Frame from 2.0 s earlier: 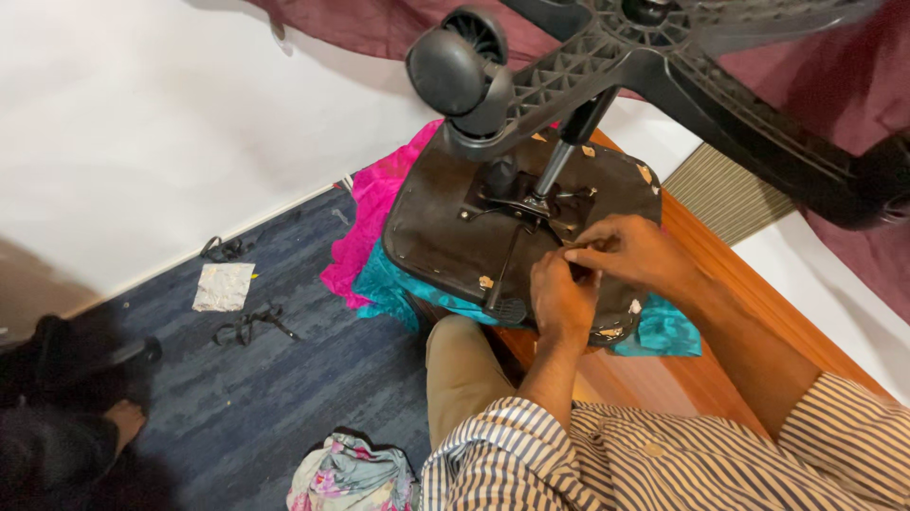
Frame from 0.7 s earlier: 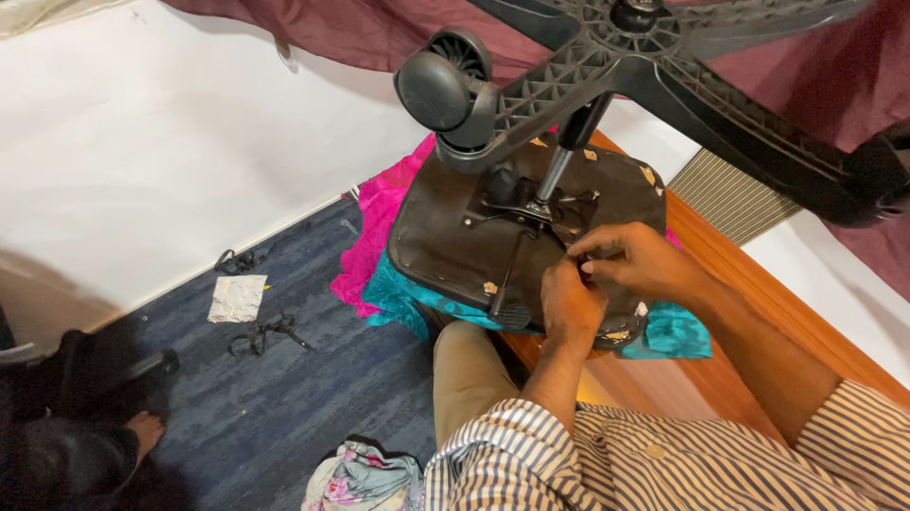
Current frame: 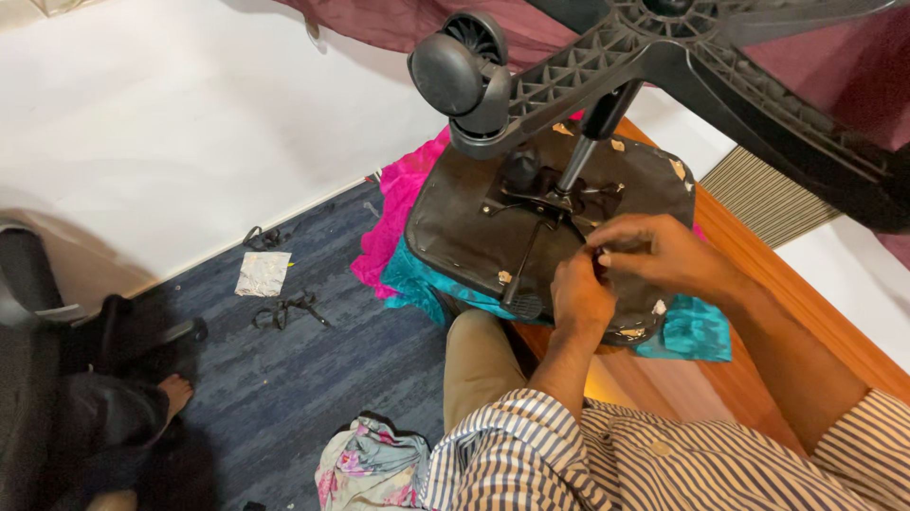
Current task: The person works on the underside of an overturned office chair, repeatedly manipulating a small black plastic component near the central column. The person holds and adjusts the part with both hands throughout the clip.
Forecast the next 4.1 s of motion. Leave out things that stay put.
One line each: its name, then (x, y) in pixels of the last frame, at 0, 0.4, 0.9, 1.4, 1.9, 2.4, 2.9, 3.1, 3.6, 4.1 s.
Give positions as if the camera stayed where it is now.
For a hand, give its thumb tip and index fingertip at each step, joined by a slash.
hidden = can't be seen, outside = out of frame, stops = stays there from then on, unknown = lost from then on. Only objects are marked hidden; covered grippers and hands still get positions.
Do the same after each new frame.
right hand: (599, 260)/(584, 243) (598, 265)/(583, 248) (604, 254)/(609, 243) (597, 255)/(597, 235) (600, 261)/(587, 248) (605, 259)/(610, 249) (606, 263)/(601, 246) (604, 264)/(603, 250) (609, 255)/(612, 239) (610, 262)/(597, 242)

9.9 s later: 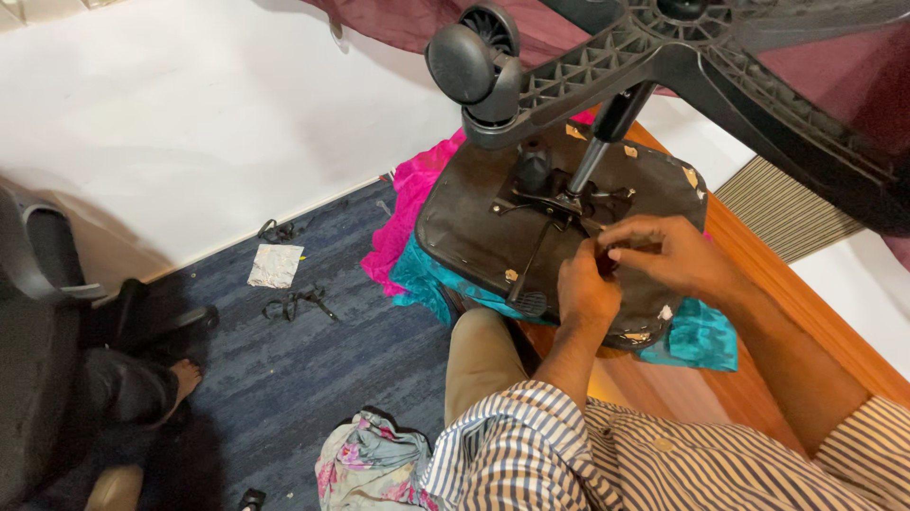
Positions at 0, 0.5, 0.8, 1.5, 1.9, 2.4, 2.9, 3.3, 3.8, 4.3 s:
right hand: (612, 254)/(600, 240) (608, 258)/(607, 247) (603, 261)/(595, 245) (598, 254)/(622, 253) (594, 254)/(626, 259) (596, 252)/(624, 256) (626, 255)/(604, 233) (604, 256)/(632, 250) (607, 251)/(626, 243) (612, 254)/(622, 244)

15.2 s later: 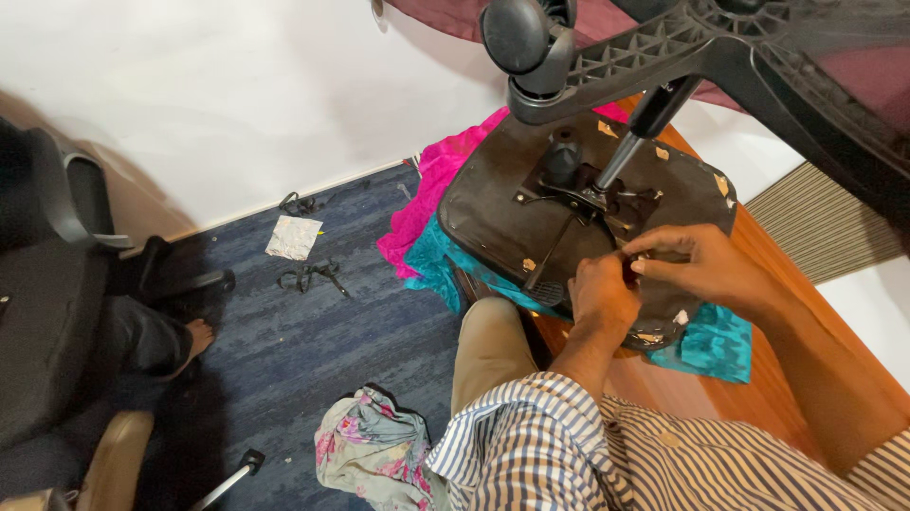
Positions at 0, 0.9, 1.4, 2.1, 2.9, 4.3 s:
right hand: (635, 267)/(625, 253) (636, 269)/(624, 254) (645, 261)/(652, 259) (635, 266)/(630, 251) stops

